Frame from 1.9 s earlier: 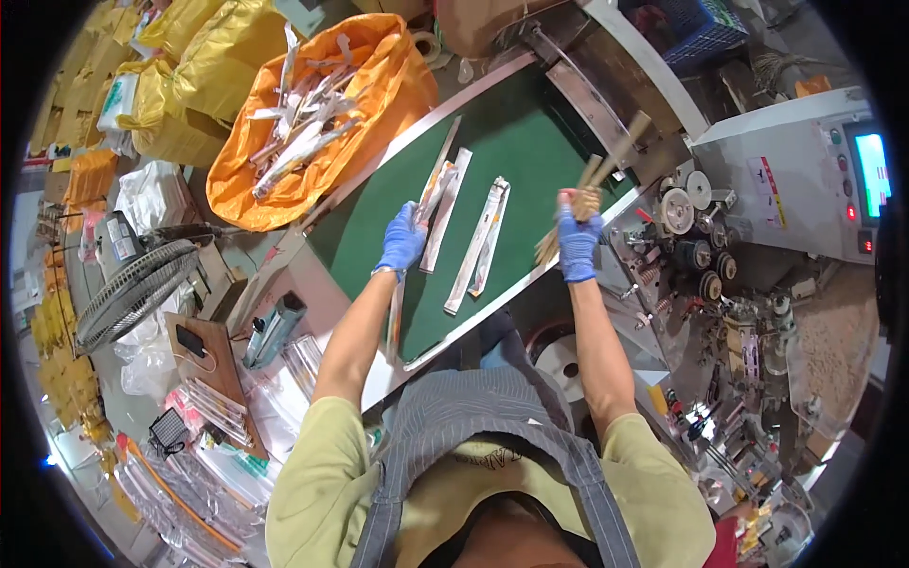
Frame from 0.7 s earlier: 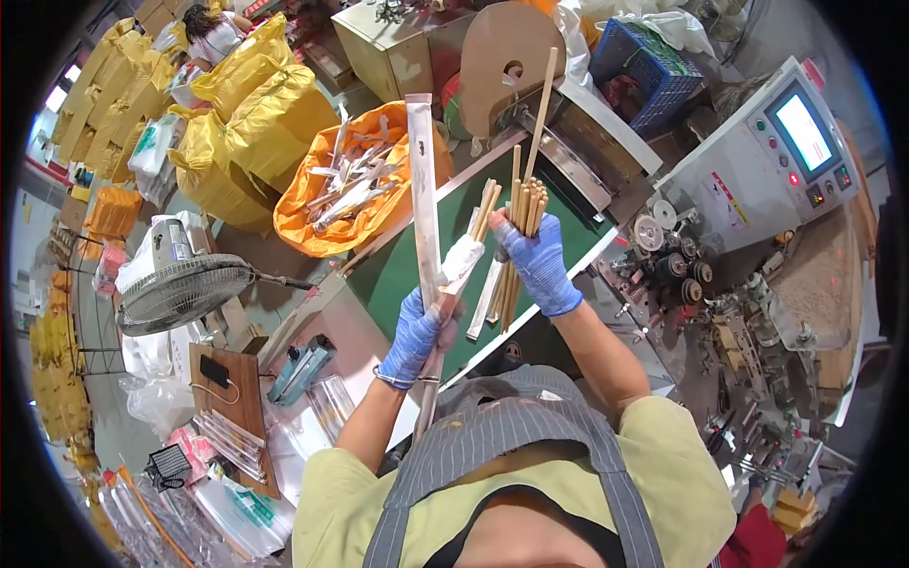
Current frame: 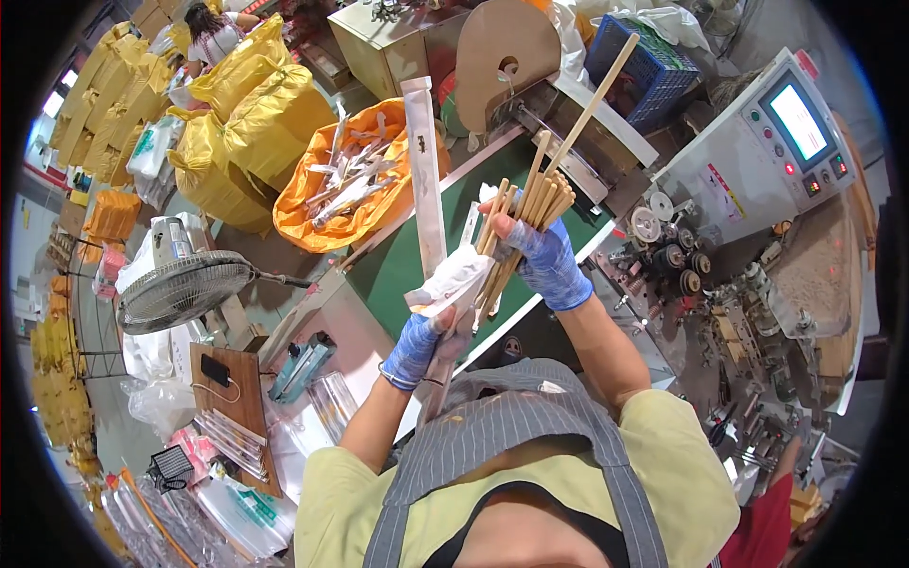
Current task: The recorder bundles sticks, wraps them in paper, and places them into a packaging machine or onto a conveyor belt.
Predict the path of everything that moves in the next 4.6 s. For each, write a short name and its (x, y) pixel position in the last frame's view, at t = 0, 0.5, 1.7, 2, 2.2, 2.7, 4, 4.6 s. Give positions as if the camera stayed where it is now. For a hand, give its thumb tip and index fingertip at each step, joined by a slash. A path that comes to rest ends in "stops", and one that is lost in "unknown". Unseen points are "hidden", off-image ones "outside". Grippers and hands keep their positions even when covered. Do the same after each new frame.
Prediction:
large bundle of bamboo sticks: (528, 224) (532, 228) (522, 176) (512, 176) (491, 153) (513, 188) (416, 274) (454, 234)
bunch of white paper stick packets: (443, 284) (451, 284) (428, 309) (430, 304) (437, 300) (443, 284) (310, 182) (391, 245)
single bamboo stick: hidden hidden (505, 278) (508, 286) (514, 285) (493, 322) stops
left hand: (452, 309)/(464, 289) (447, 324)/(475, 306) (431, 344)/(443, 345) (436, 344)/(446, 342) (441, 340)/(447, 340) (457, 302)/(465, 311) (325, 197)/(332, 202) (416, 298)/(419, 285)
right hand: (504, 216)/(491, 205) (498, 234)/(501, 221) (483, 171)/(489, 174) (471, 170)/(482, 171) (476, 178)/(484, 172) (471, 186)/(474, 185) (396, 258)/(403, 260) (426, 213)/(431, 217)

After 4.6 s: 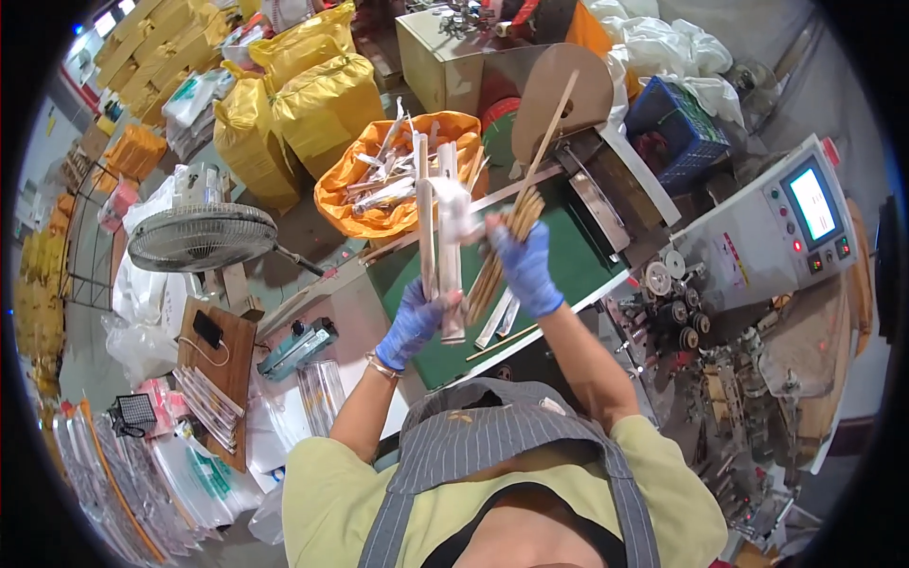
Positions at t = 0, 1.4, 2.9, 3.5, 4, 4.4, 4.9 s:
large bundle of bamboo sticks: (507, 244) (558, 212) (596, 302) (587, 313) (567, 293) (570, 246) (581, 244)
bunch of white paper stick packets: (443, 241) (510, 250) hidden hidden hidden hidden hidden
single white paper stick packet: (505, 270) (505, 270) (505, 270) (505, 270) (513, 248) (535, 268) (528, 268)
left hand: (457, 296)/(459, 285) (484, 301)/(479, 275) (520, 331)/(520, 323) (426, 174)/(420, 171) (494, 280)/(487, 281) (525, 300)/(523, 298) (495, 313)/(493, 326)
right hand: (488, 219)/(489, 224) (535, 201)/(538, 207) (598, 287)/(597, 289) (587, 296)/(587, 296) (566, 269)/(564, 266) (563, 210)/(564, 218) (559, 226)/(564, 227)

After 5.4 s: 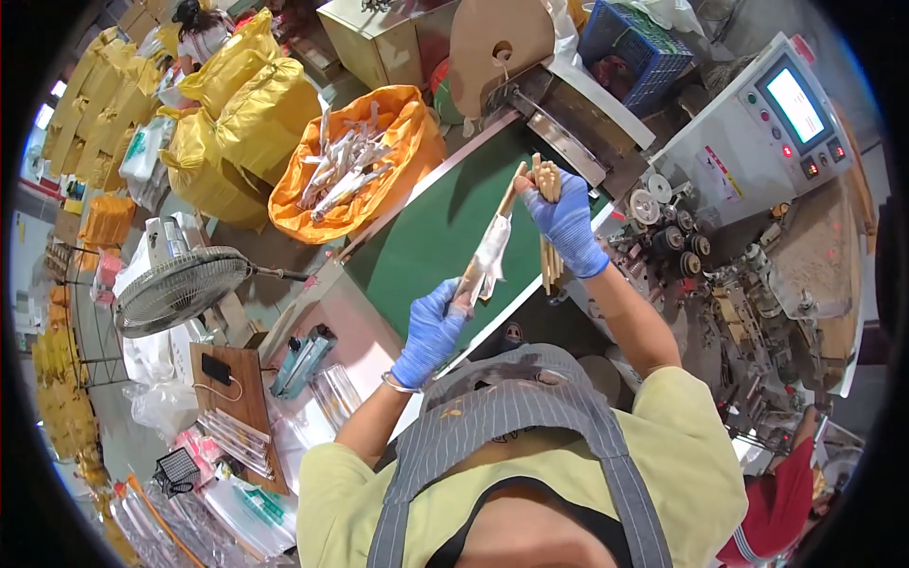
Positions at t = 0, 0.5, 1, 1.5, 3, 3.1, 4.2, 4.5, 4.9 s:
large bundle of bamboo sticks: (548, 213) (608, 174) (604, 202) (613, 286) (550, 230) (499, 282) (589, 297) (584, 320) (586, 271)
single white paper stick packet: (487, 256) (402, 245) (345, 175) hidden hidden hidden hidden hidden hidden
pair of white paper stick packets: (492, 264) (492, 264) (492, 264) (500, 255) (428, 306) (425, 301) (500, 257) (490, 246) (574, 277)
left hand: (470, 294)/(473, 285) (389, 284)/(388, 268) (374, 207)/(366, 185) (497, 273)/(495, 270) (421, 352)/(448, 321) (434, 337)/(456, 306) (522, 292)/(534, 283) (515, 314)/(524, 290) (555, 339)/(556, 337)
right hand: (518, 181)/(524, 185) (632, 121)/(632, 125) (639, 147)/(638, 152) (613, 243)/(613, 236) (523, 225)/(533, 224) (484, 282)/(484, 277) (547, 355)/(539, 353) (596, 266)/(575, 234) (584, 240)/(577, 215)

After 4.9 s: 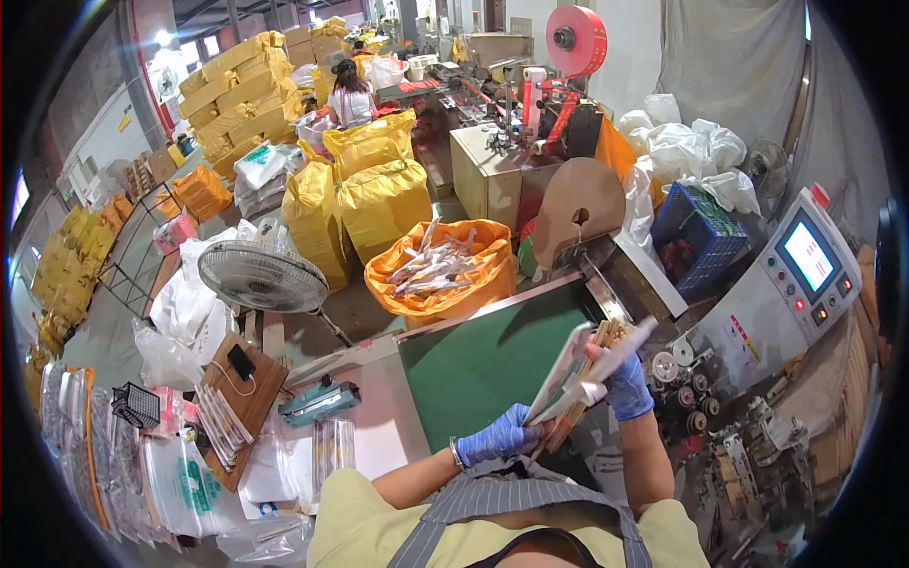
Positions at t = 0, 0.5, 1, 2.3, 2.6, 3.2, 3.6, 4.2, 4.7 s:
large bundle of bamboo sticks: (589, 372) (598, 339) (598, 355) (630, 366) (635, 339) (589, 340) (587, 337) (572, 326) (579, 310)
pair of white paper stick packets: (579, 375) (528, 342) (541, 359) (612, 357) (612, 357) (431, 246) hidden hidden hidden
left hand: (552, 419)/(554, 425) (505, 376)/(512, 390) (508, 388)/(502, 376) (570, 387)/(565, 383) (575, 389)/(570, 383) (438, 275)/(437, 256) (478, 301)/(483, 289) (481, 318)/(482, 305) (449, 288)/(448, 287)
right hand: (592, 345)/(593, 332) (606, 299)/(598, 292) (570, 325)/(580, 328) (624, 330)/(624, 331) (635, 316)/(642, 311) (640, 307)/(637, 313) (641, 296)/(631, 299) (629, 277)/(620, 283) (636, 273)/(632, 277)

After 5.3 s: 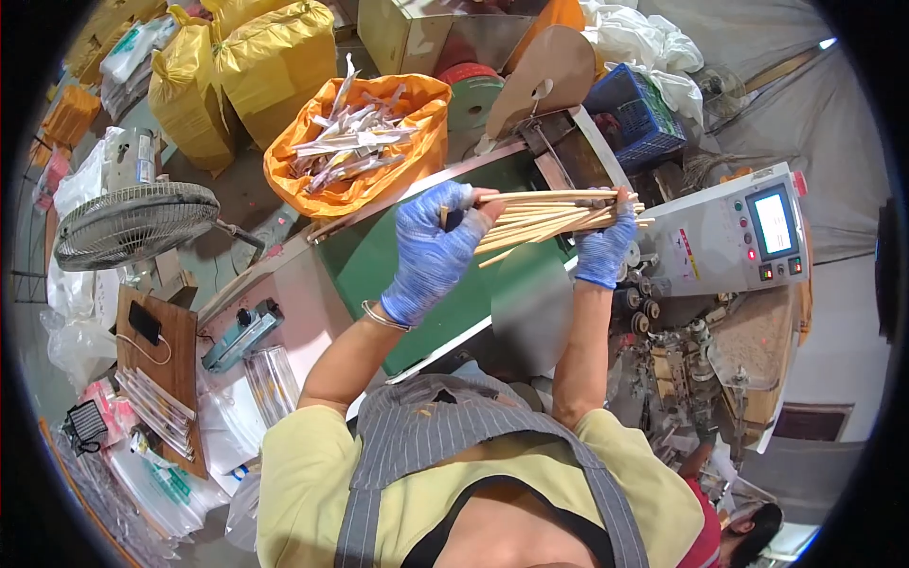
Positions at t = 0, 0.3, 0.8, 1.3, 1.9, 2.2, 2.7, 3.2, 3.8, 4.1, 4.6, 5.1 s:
large bundle of bamboo sticks: (557, 217) (575, 220) (613, 220) (621, 222) (621, 205) (613, 204) (625, 219) (606, 217) (594, 211) (604, 209) (613, 187) (594, 187)
small handful of bamboo sticks: (449, 217) (386, 203) (493, 259) (465, 256) (539, 218) (542, 218) (437, 188) (471, 234) (457, 229) (415, 200) (366, 174) (524, 251)
left hand: (493, 212)/(488, 203) (335, 156)/(349, 162) (529, 256)/(525, 237) (498, 251)/(491, 237) (587, 217)/(579, 202) (584, 210)/(570, 193) (356, 139)/(371, 137) (539, 196)/(528, 197) (523, 179)/(517, 184) (418, 120)/(417, 125) (374, 152)/(363, 140) (581, 204)/(567, 199)
right hand: (629, 191)/(617, 190) (655, 199)/(642, 203) (672, 197)/(662, 207) (672, 206)/(665, 218) (663, 194)/(653, 210) (662, 191)/(652, 206) (672, 195)/(662, 206) (655, 184)/(649, 194) (652, 183)/(644, 195) (658, 192)/(650, 203) (654, 196)/(645, 206) (642, 191)/(633, 201)

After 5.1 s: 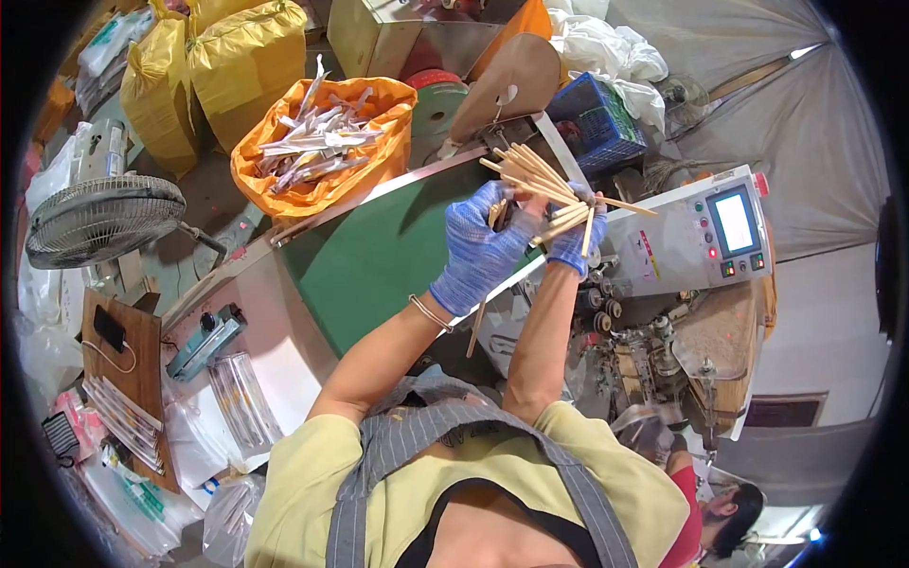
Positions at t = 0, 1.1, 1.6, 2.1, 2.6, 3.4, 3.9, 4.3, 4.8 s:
large bundle of bamboo sticks: (557, 189) (520, 205) (497, 206) (446, 237) (461, 265) (484, 315) (483, 333) (485, 331) (606, 321)
small handful of bamboo sticks: (490, 248) (457, 262) (454, 270) (415, 316) (413, 339) (306, 156) (287, 148) hidden hidden
left hand: (548, 200)/(534, 195) (497, 203)/(491, 202) (467, 196)/(460, 190) (397, 249)/(397, 255) (413, 269)/(414, 278) (270, 126)/(276, 129) (236, 122)/(238, 128) (285, 133)/(280, 140) (276, 134)/(261, 140)
right hand: (604, 192)/(595, 202) (577, 206)/(561, 202) (563, 197)/(559, 203) (478, 217)/(486, 214) (485, 227)/(494, 238) (499, 268)/(502, 270) (495, 286)/(497, 290) (526, 288)/(523, 287) (660, 334)/(652, 334)

